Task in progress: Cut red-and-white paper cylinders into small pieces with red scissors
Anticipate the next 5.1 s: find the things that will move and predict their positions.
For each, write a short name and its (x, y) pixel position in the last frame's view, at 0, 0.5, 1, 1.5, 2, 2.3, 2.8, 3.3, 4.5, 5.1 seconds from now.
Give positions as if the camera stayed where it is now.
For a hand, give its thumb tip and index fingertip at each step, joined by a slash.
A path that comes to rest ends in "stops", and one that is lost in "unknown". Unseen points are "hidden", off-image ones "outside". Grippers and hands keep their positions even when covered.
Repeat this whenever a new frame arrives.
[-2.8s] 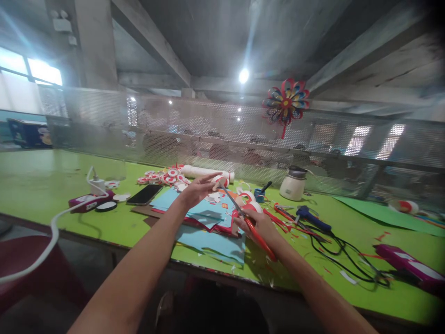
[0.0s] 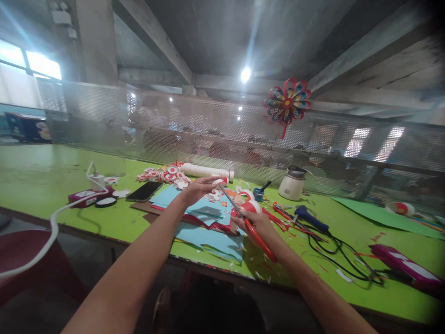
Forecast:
left hand: (217, 187)/(223, 178) (216, 186)/(222, 176) (217, 187)/(222, 175) (218, 189)/(223, 177) (217, 189)/(223, 177) (217, 189)/(222, 178) (217, 189)/(223, 178) (214, 183)/(221, 177) (211, 178)/(220, 176) (210, 175)/(219, 178)
right hand: (235, 219)/(237, 227) (237, 217)/(240, 226) (252, 207)/(237, 218) (251, 206)/(236, 220) (252, 206)/(237, 219) (251, 206)/(237, 220) (250, 205)/(238, 222) (252, 203)/(238, 219) stops

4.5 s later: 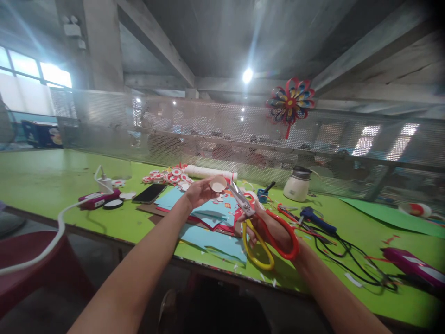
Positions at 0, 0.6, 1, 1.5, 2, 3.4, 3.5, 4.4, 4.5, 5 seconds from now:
left hand: (214, 179)/(223, 178) (213, 177)/(222, 180) (218, 182)/(224, 176) (221, 185)/(224, 172) (229, 191)/(227, 176) (230, 192)/(228, 176) (230, 192)/(229, 177) (221, 183)/(224, 172) (220, 182)/(224, 172) (214, 178)/(221, 183)
right hand: (256, 203)/(241, 222) (255, 205)/(240, 220) (252, 208)/(242, 221) (242, 214)/(246, 226) (239, 215)/(239, 218) (239, 217)/(241, 223) (239, 217)/(241, 222) (250, 223)/(242, 213) (250, 223)/(242, 214) (246, 224)/(252, 240)

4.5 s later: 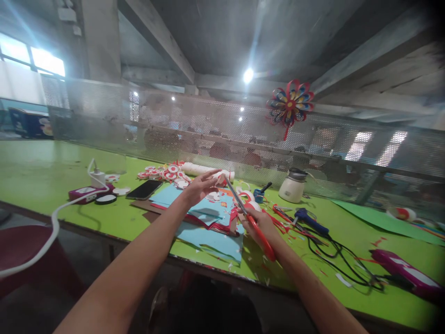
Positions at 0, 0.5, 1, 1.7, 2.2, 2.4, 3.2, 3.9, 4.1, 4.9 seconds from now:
short red-and-white paper cylinder: (222, 177) (216, 183) (215, 185) (214, 186) (215, 186) (215, 186) (215, 187) (213, 182) stops
left hand: (218, 180)/(222, 170) (212, 176)/(219, 181) (212, 178)/(217, 181) (212, 178)/(215, 182) (212, 179)/(215, 182) (213, 179)/(215, 182) (213, 179)/(216, 182) (209, 176)/(215, 177) (209, 176)/(215, 178) (208, 177)/(210, 180)
right hand: (246, 223)/(238, 213) (243, 223)/(248, 239) (243, 218)/(254, 243) (244, 217)/(233, 223) (244, 216)/(233, 223) (244, 215)/(233, 223) (243, 216)/(234, 225) (244, 216)/(249, 242) (247, 216)/(239, 231) (250, 216)/(234, 220)

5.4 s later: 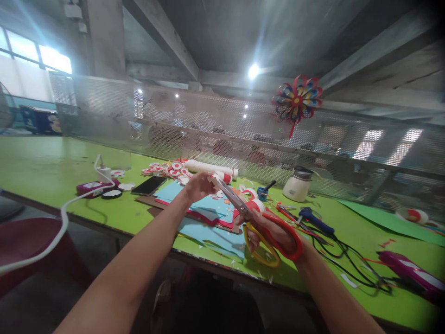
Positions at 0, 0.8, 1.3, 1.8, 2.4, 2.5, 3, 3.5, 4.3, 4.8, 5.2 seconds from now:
left hand: (212, 174)/(214, 178) (211, 175)/(214, 177) (212, 176)/(215, 178) (211, 176)/(215, 179) (212, 175)/(215, 179) (211, 175)/(214, 179) (212, 176)/(214, 179) (213, 177)/(213, 180) (214, 179)/(216, 181) (212, 175)/(215, 178) (217, 180)/(226, 174)

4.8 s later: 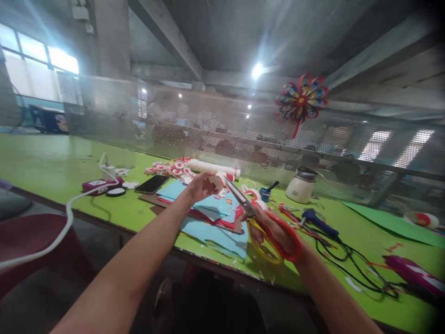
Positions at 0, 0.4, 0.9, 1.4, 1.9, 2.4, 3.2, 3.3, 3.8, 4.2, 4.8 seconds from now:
scissors with red and yellow handles: (254, 218) (258, 213) (256, 215) (254, 217) (250, 220) (250, 221) (250, 222) (249, 221) (266, 214) (253, 222) (253, 231)
short red-and-white paper cylinder: (218, 182) (224, 181) (226, 176) (227, 173) (228, 175) (229, 174) (230, 175) (230, 174) (388, 241) hidden hidden
left hand: (215, 175)/(218, 178) (220, 179)/(229, 173) (226, 182)/(228, 170) (227, 180)/(226, 165) (229, 180)/(226, 166) (229, 181)/(228, 167) (229, 183)/(229, 168) (229, 181)/(229, 168) (212, 180)/(215, 181) (216, 182)/(219, 183) (216, 183)/(219, 180)
right hand: (256, 208)/(242, 219) (259, 205)/(244, 215) (248, 209)/(247, 221) (243, 212)/(245, 223) (239, 215)/(241, 215) (241, 214)/(243, 215) (242, 217)/(244, 213) (241, 216)/(244, 212) (258, 204)/(258, 203) (248, 219)/(253, 215) (322, 212)/(320, 212)

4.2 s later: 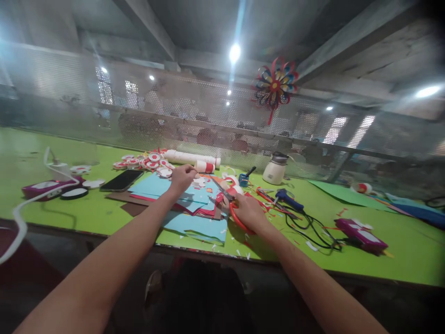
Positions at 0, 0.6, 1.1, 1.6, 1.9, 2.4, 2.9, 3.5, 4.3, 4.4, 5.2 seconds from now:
scissors with red and yellow handles: (232, 207) (232, 215) (232, 215) (232, 215) (232, 215) (232, 215) (228, 216) (230, 218) (229, 197) (228, 192) (230, 180)
short red-and-white paper cylinder: hidden hidden hidden (326, 159) (241, 166) (205, 152) (199, 153) (201, 157) (196, 155) (195, 154) (214, 169)
left hand: (194, 173)/(197, 173) (194, 173)/(197, 170) (194, 173)/(197, 171) (194, 176)/(195, 176) (197, 176)/(199, 173) (214, 171)/(215, 153) (212, 168)/(212, 152) (210, 171)/(211, 152) (204, 162)/(201, 150) (204, 162)/(200, 150) (219, 183)/(224, 164)
right hand: (226, 205)/(231, 200) (289, 191)/(288, 191) unknown

